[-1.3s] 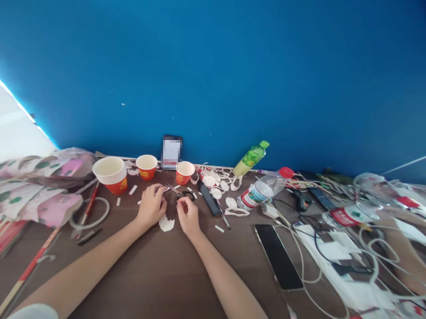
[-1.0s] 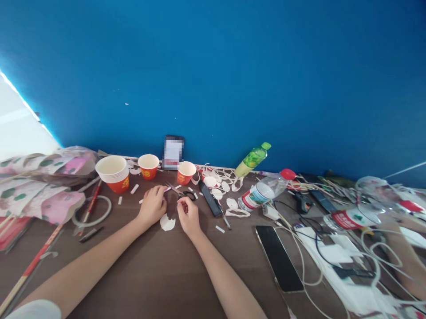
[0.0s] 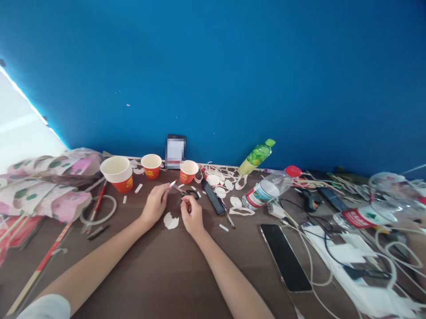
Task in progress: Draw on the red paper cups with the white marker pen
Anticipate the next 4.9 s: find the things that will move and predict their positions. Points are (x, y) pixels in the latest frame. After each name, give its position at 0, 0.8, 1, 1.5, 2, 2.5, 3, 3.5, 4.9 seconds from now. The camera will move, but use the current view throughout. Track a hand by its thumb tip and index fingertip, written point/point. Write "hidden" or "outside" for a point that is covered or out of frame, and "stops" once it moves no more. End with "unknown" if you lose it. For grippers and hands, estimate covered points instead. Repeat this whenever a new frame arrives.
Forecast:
white marker pen: (169, 188) (184, 201) (185, 202) (191, 205) (191, 204) (187, 207) (187, 205) (186, 207) (190, 205)
red paper cup: (152, 167) (152, 167) (155, 163) (176, 188) (178, 189) (163, 180) (149, 172) (144, 165) (144, 165)
red paper cup: (116, 168) (116, 168) (116, 168) (116, 168) (116, 168) (116, 168) (116, 168) (116, 168) (138, 155)
left hand: (167, 191)/(171, 187) (168, 190)/(171, 180) (159, 169)/(158, 162) (163, 182)/(168, 184) (175, 197)/(170, 185) (173, 189)/(162, 175) (161, 183)/(145, 170) (165, 191)/(166, 186) (135, 164)/(139, 165)
right hand: (183, 202)/(180, 200) (182, 198)/(182, 192) (181, 200)/(179, 195) (178, 205)/(184, 195) (180, 202)/(187, 194) (180, 206)/(180, 198) (182, 203)/(180, 197) (182, 203)/(178, 198) (181, 203)/(185, 194)

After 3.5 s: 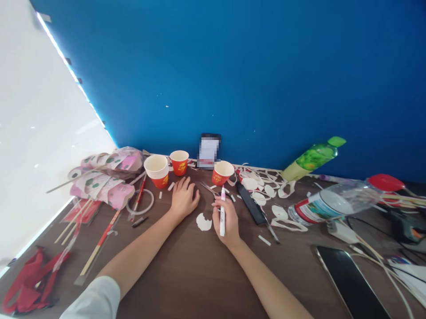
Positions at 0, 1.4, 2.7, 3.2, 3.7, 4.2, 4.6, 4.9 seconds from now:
red paper cup: (156, 166) (178, 155) (209, 197) (211, 201) (210, 204) (211, 201) (211, 199) (213, 198)
left hand: (197, 192)/(198, 187) (177, 164)/(179, 165) (212, 212)/(201, 182) (206, 212)/(209, 193) (210, 217)/(206, 185) (208, 213)/(205, 187) (210, 214)/(202, 183) (210, 215)/(202, 183)
right hand: (217, 207)/(214, 202) (216, 207)/(221, 198) (216, 211)/(225, 196) (214, 217)/(217, 200) (214, 221)/(221, 199) (214, 219)/(219, 199) (218, 213)/(221, 197) (219, 211)/(219, 197)

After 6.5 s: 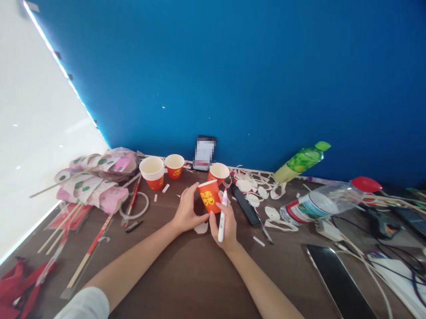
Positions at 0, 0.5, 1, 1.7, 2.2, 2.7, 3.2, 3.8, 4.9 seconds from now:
white marker pen: (222, 216) (236, 213) (222, 217) (222, 215) (222, 216) (239, 220) (236, 222) stops
red paper cup: (210, 197) (206, 193) (207, 195) (206, 197) (205, 197) (204, 197) (203, 200) (204, 200) (201, 194)
right hand: (212, 212)/(215, 202) (223, 205)/(228, 198) (209, 211)/(215, 204) (210, 210)/(214, 203) (213, 210)/(213, 203) (224, 204)/(223, 208) (215, 207)/(221, 222) (215, 207)/(222, 222) (217, 208)/(220, 212)

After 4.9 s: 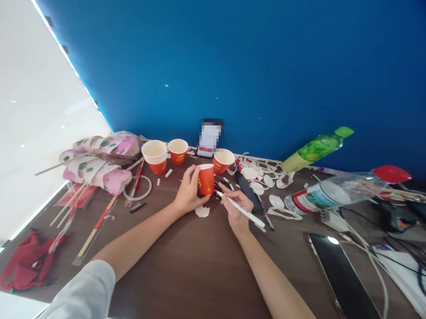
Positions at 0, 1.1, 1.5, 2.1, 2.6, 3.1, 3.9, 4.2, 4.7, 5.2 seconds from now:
right hand: (222, 194)/(225, 198) (217, 194)/(220, 208) (218, 194)/(220, 206) (221, 193)/(224, 204) (223, 192)/(228, 205) (224, 191)/(227, 204) (224, 189)/(226, 202) (225, 189)/(228, 203) (227, 188)/(230, 195) (222, 193)/(228, 203)

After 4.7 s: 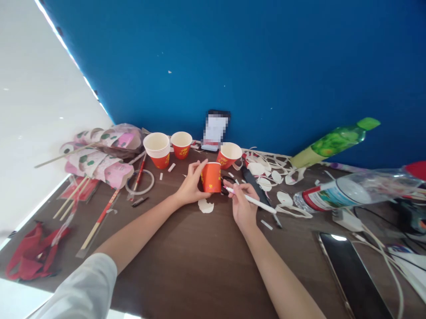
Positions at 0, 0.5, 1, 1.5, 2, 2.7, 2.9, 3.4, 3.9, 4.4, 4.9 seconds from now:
right hand: (234, 184)/(236, 191) (228, 188)/(233, 199) (230, 186)/(233, 197) (230, 185)/(234, 197) (230, 187)/(236, 199) (223, 189)/(230, 201) (222, 189)/(230, 201) (225, 186)/(232, 197) (226, 187)/(232, 199) (225, 188)/(232, 201) (226, 190)/(230, 192)

